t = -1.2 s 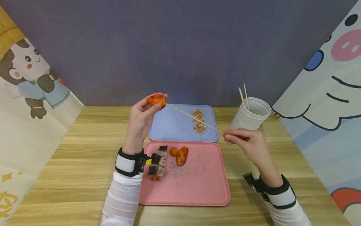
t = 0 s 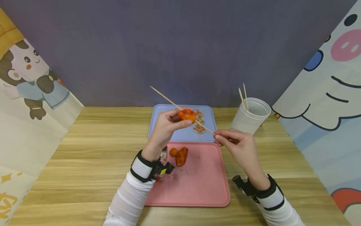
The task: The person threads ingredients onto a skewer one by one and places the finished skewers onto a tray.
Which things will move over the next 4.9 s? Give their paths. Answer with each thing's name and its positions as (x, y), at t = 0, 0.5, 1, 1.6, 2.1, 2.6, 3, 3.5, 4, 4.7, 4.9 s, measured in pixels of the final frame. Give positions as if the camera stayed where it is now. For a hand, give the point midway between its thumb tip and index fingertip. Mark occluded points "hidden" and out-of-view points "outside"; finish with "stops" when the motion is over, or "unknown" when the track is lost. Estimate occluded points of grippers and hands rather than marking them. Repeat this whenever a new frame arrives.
bamboo skewer: (191, 117) (189, 114) (189, 114) (190, 115) (208, 115) (225, 112) (228, 113) (227, 113) (227, 113) (217, 108) (214, 105)
orange chicken chunk: (188, 116) (199, 126) (199, 125) (202, 128) (218, 128) (234, 127) (237, 127) (236, 126) (235, 127) (226, 122) (223, 119)
orange chicken wing: (182, 156) (182, 156) (182, 156) (182, 156) (182, 156) hidden hidden hidden (191, 153) (189, 138) (183, 130)
left hand: (193, 117) (205, 129) (206, 129) (206, 131) (188, 151) (185, 154) (183, 154) (182, 154) (187, 155) (190, 141) (186, 132)
right hand: (218, 136) (213, 138) (213, 137) (215, 138) (231, 137) (246, 136) (249, 136) (249, 136) (248, 136) (239, 131) (236, 128)

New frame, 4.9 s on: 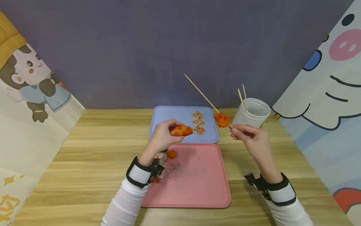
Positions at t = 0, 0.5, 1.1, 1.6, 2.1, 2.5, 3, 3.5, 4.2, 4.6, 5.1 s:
bamboo skewer: (213, 106) (205, 106) (195, 112) (195, 121) (195, 124) (195, 124) (193, 125) (192, 126) stops
orange chicken chunk: (222, 119) (214, 118) (208, 124) (208, 131) (207, 133) (208, 133) (209, 134) (208, 135) stops
orange chicken wing: (182, 131) (170, 119) (150, 107) (137, 101) (134, 100) (135, 101) (133, 102) (132, 102) (133, 103) (131, 104) (135, 105)
left hand: (186, 132) (172, 119) (151, 106) (137, 98) (134, 97) (135, 98) (133, 98) (132, 98) (133, 99) (130, 100) (134, 101)
right hand: (235, 129) (227, 126) (222, 131) (222, 134) (222, 136) (223, 136) (226, 139) (225, 139) (226, 140) (227, 141) (228, 143)

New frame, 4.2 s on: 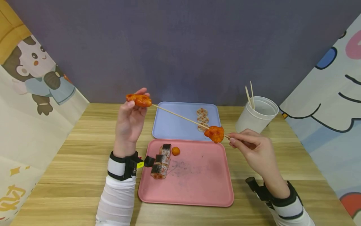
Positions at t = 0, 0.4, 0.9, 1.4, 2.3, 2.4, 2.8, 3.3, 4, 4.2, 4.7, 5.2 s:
orange chicken chunk: (215, 134) (215, 136) (215, 136) (214, 137) (208, 136) stops
orange chicken wing: (139, 100) (137, 101) (139, 102) (146, 104) (165, 108) (170, 110) (171, 110) (174, 111) (187, 118) stops
left hand: (138, 95) (135, 96) (138, 97) (145, 99) (164, 104) (169, 106) (171, 106) (173, 107) (187, 116) stops
right hand: (233, 140) (233, 141) (234, 143) (232, 143) (225, 144) (226, 144) (226, 143) (226, 143) (224, 144) stops

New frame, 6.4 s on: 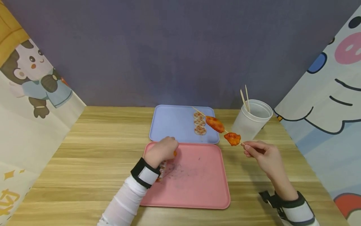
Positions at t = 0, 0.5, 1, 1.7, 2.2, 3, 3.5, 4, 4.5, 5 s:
bamboo skewer: (223, 130) (223, 130) (223, 130) (217, 125) (213, 121) (206, 119) (199, 120) (198, 123) stops
orange chicken chunk: (232, 139) (233, 138) (232, 138) (226, 134) (224, 131) (218, 129) (213, 131) (212, 133) stops
orange chicken wing: (215, 124) (214, 124) (214, 124) (206, 119) (203, 116) (195, 113) (189, 116) (188, 119) stops
small orange ball: (174, 153) (174, 154) (174, 153) (173, 131) (168, 118) (153, 105) (142, 99) (145, 98) (146, 99) (150, 101)
left hand: (175, 154) (173, 153) (173, 153) (175, 135) (171, 121) (152, 103) (140, 99) (142, 98) (144, 99) (149, 101)
right hand: (247, 146) (247, 146) (247, 145) (241, 140) (239, 138) (234, 135) (230, 137) unknown

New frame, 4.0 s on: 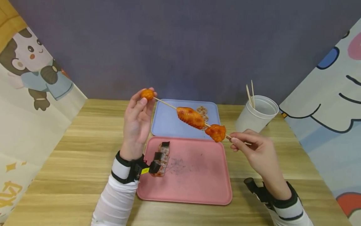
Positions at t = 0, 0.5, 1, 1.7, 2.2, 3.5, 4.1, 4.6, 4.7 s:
bamboo skewer: (202, 119) (200, 122) (200, 121) (198, 124) (201, 125) (195, 134) (199, 124) (196, 121) (195, 121)
orange chicken chunk: (216, 131) (216, 133) (215, 132) (213, 135) (215, 135) (206, 147) (203, 135) (197, 126) (196, 126)
orange chicken wing: (192, 115) (191, 118) (191, 118) (189, 120) (190, 120) (187, 125) (194, 112) stops
small orange ball: (148, 95) (149, 95) (154, 97) (157, 101) (163, 105) (170, 105) (185, 93) (191, 95) (190, 97)
left hand: (145, 93) (147, 95) (152, 97) (155, 98) (162, 104) (170, 103) (154, 112) (127, 120) (124, 121)

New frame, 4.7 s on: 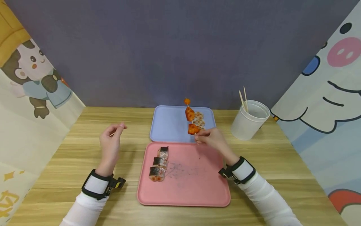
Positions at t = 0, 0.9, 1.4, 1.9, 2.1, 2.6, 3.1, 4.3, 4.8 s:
small orange ball: (187, 102) (185, 110) stops
left hand: (124, 126) (108, 126) (108, 126) (108, 126) (112, 125) (131, 115) (146, 111) (153, 108) (157, 106)
right hand: (197, 137) (192, 139) (192, 141) (193, 139) (203, 126) (250, 104) (247, 102) (252, 94) (257, 90)

